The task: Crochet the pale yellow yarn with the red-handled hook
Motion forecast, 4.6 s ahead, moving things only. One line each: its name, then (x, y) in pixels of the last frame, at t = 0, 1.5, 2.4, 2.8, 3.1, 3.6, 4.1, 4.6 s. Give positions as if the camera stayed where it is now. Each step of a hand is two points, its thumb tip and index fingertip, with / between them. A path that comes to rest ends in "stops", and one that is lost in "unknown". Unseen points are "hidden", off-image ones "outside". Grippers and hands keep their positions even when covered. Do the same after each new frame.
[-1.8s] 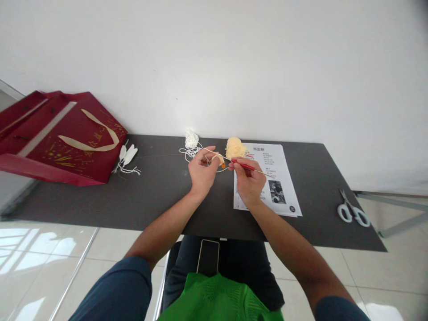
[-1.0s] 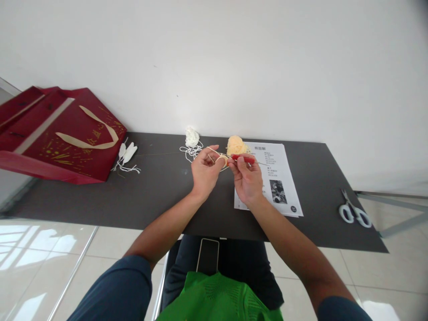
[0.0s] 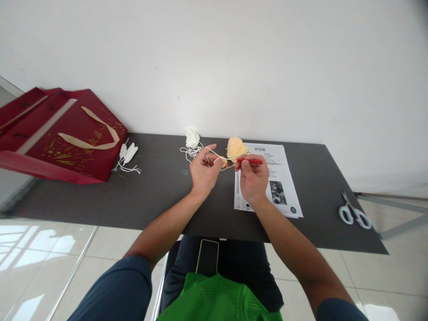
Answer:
right hand: (244, 160)/(247, 159) (237, 161)/(238, 158) (243, 160)/(246, 160) (244, 158)/(248, 158) (242, 155)/(244, 156) (238, 158)/(240, 157) (238, 157)/(239, 157) (235, 161)/(235, 159)

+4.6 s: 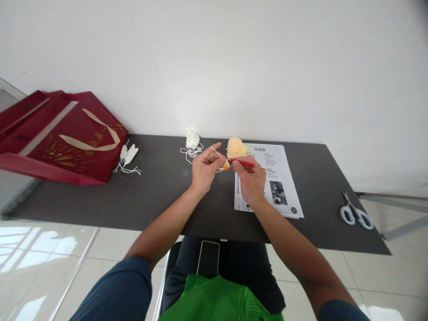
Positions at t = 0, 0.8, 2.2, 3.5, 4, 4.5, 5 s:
red-handled crochet hook: (243, 162) (245, 159) (251, 158) (250, 163) (250, 166) (240, 176) (241, 172)
small pale yellow crochet piece with orange marker: (226, 164) (225, 166) (216, 168) (222, 165) (223, 164) stops
left hand: (226, 159)/(221, 144) (227, 161)/(223, 146) (221, 166)/(226, 157) (224, 161)/(219, 145) (223, 160)/(218, 145) (220, 156)/(213, 146) (222, 157)/(219, 144)
right hand: (234, 161)/(235, 160) (239, 158)/(240, 157) (244, 159)/(247, 159) (241, 160)/(245, 161) (239, 163)/(243, 163) (229, 172)/(230, 167) (231, 168)/(232, 164)

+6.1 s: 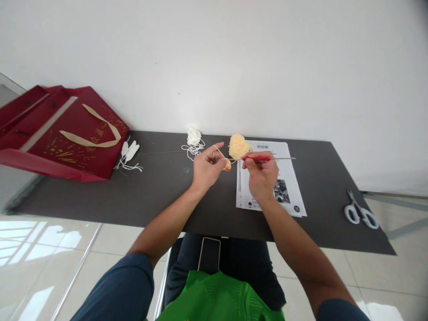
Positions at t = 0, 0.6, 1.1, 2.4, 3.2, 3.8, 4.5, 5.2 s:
red-handled crochet hook: (257, 158) (250, 156) (247, 158) (253, 157) (257, 156) (257, 157) (245, 156) (251, 157)
small pale yellow crochet piece with orange marker: (227, 165) (228, 162) (228, 163) (227, 165) (221, 165) (218, 166) (227, 164) (225, 163)
left hand: (226, 160)/(224, 144) (229, 158)/(226, 146) (231, 158)/(226, 142) (231, 159)/(227, 144) (225, 160)/(227, 149) (223, 163)/(229, 155) (230, 158)/(227, 145) (226, 158)/(224, 143)
right hand: (246, 157)/(251, 158) (244, 155)/(246, 155) (239, 157)/(242, 156) (243, 157)/(248, 156) (247, 157)/(252, 157) (247, 158)/(252, 157) (240, 155)/(241, 154) (244, 155)/(247, 156)

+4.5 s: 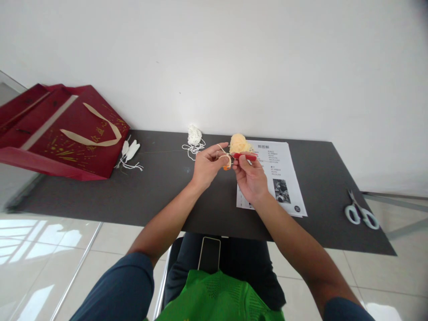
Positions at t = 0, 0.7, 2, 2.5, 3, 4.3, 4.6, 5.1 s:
red-handled crochet hook: (245, 156) (252, 157) (242, 174) (245, 164) (251, 166) (248, 156) (246, 157) (239, 174)
left hand: (230, 158)/(228, 144) (226, 158)/(224, 142) (223, 153)/(217, 142) (225, 154)/(222, 140) (227, 158)/(223, 143) (228, 156)/(226, 151) (228, 157)/(226, 142) (226, 152)/(223, 141)
right hand: (241, 155)/(242, 154) (245, 155)/(248, 155) (231, 170)/(231, 165) (237, 163)/(238, 158) (241, 165)/(243, 164) (242, 156)/(245, 154) (240, 156)/(242, 155) (229, 171)/(229, 165)

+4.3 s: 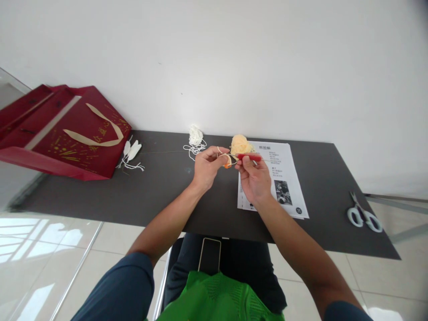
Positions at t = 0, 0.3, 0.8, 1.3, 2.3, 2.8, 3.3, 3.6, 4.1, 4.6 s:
red-handled crochet hook: (249, 157) (248, 158) (241, 175) (248, 158) (258, 157) (257, 156) (248, 158) (247, 157) (248, 157) (255, 158)
small pale yellow crochet piece with orange marker: (228, 161) (228, 163) (224, 160) (225, 163) (222, 166) (219, 168) (228, 163) stops
left hand: (230, 157)/(228, 152) (230, 158)/(227, 143) (228, 153)/(225, 142) (230, 157)/(228, 145) (228, 163)/(231, 153) (225, 165)/(232, 159) (235, 161)/(234, 156) (233, 159)/(230, 145) (230, 160)/(230, 148) (227, 160)/(228, 147)
right hand: (244, 157)/(247, 156) (242, 158)/(244, 156) (231, 172)/(231, 166) (244, 157)/(242, 156) (250, 158)/(252, 157) (253, 157)/(253, 156) (246, 156)/(246, 156) (245, 156)/(244, 155) (245, 156)/(244, 155) (249, 157)/(252, 158)

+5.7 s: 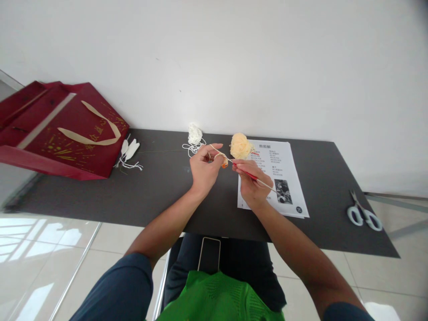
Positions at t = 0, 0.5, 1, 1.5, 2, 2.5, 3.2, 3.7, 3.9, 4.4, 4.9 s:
red-handled crochet hook: (246, 174) (241, 176) (248, 160) (256, 160) (250, 162) (253, 160) (245, 169) (247, 162) (246, 164) (241, 175) (256, 158)
left hand: (222, 155)/(221, 146) (227, 154)/(224, 143) (227, 155)/(226, 142) (231, 158)/(229, 146) (218, 158)/(226, 150) (220, 161)/(231, 158) (219, 153)/(220, 143) (223, 152)/(218, 141) (223, 152)/(218, 140) (224, 152)/(223, 140) (230, 159)/(229, 144)
right hand: (237, 170)/(237, 167) (230, 171)/(231, 166) (241, 162)/(242, 157) (247, 160)/(248, 159) (241, 161)/(243, 158) (244, 160)/(246, 158) (236, 167)/(238, 161) (239, 161)/(238, 157) (238, 163)/(238, 158) (232, 171)/(230, 162) (248, 158)/(250, 157)

